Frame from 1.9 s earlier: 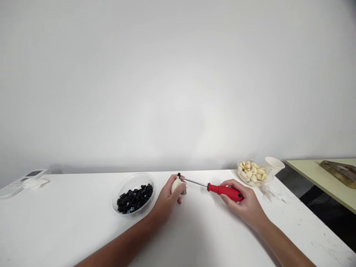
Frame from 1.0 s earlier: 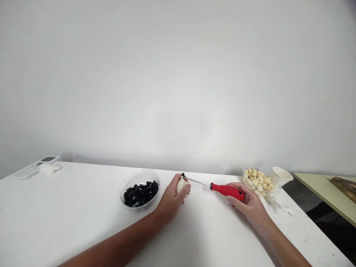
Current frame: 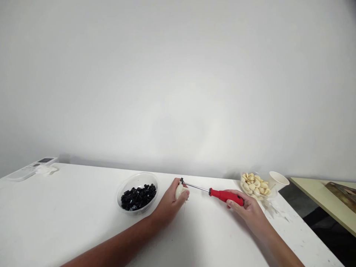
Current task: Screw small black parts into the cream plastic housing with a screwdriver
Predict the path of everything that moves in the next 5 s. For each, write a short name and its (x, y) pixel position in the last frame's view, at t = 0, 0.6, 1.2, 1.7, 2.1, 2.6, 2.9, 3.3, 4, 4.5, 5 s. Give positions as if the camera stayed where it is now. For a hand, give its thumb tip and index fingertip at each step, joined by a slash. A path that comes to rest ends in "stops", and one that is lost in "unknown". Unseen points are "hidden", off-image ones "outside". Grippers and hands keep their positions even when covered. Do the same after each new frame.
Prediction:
red-handled screwdriver: (217, 194) (216, 193) (215, 195) (220, 198) (219, 198) (218, 199) (218, 199) (219, 199) (225, 197) (220, 189) (214, 200)
left hand: (189, 190)/(187, 190) (188, 187)/(188, 186) (183, 187)/(186, 189) (185, 192)/(187, 193) (186, 197)/(188, 195) (185, 192)/(187, 188) (185, 191)/(188, 192) (186, 192)/(189, 192) (179, 182)/(186, 186) stops
right hand: (228, 198)/(225, 193) (227, 199)/(225, 191) (228, 201)/(224, 196) (226, 206)/(226, 197) unknown

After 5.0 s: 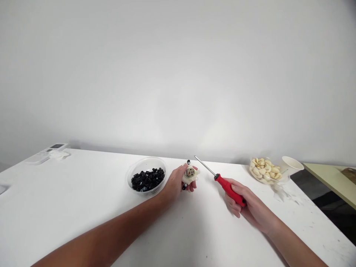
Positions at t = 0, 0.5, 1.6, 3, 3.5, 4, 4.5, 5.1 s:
red-handled screwdriver: (222, 182) (222, 190) (221, 187) (218, 192) stops
left hand: (187, 163)/(198, 171) (187, 164)/(197, 172) (187, 163)/(197, 173) (192, 170)/(197, 173) (192, 169)/(196, 173) (192, 169)/(197, 172) (191, 167)/(196, 169) (192, 166)/(196, 170)
right hand: (231, 186)/(218, 182) (229, 190)/(217, 188) (229, 189)/(216, 188) (225, 193)/(214, 190) (225, 192)/(213, 190) (227, 192)/(214, 189) (226, 192)/(214, 189) (224, 191)/(213, 186)

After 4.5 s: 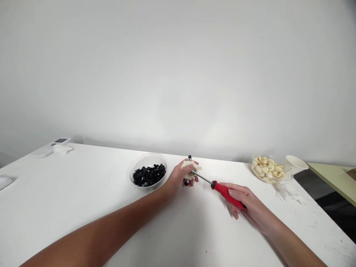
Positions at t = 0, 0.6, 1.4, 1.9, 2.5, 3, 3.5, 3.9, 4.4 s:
red-handled screwdriver: (220, 188) (219, 188) (218, 189) (219, 189) (218, 190) (217, 189) (227, 180) (225, 181) (221, 181)
cream plastic housing with black fittings: (190, 169) (188, 170) (188, 171) (188, 170) (189, 171) (186, 170) (186, 165) (186, 164) (197, 175)
left hand: (193, 164)/(198, 166) (193, 163)/(197, 167) (192, 163)/(197, 169) (192, 164)/(197, 169) (192, 165)/(198, 170) (191, 164)/(197, 169) (184, 157)/(191, 160) (185, 159)/(190, 156) (202, 183)/(195, 154)
right hand: (227, 189)/(215, 186) (225, 189)/(214, 184) (224, 190)/(213, 186) (226, 190)/(214, 186) (224, 191)/(213, 186) (225, 191)/(213, 185) (234, 182)/(224, 178) (230, 184)/(223, 180) (227, 185)/(220, 179)

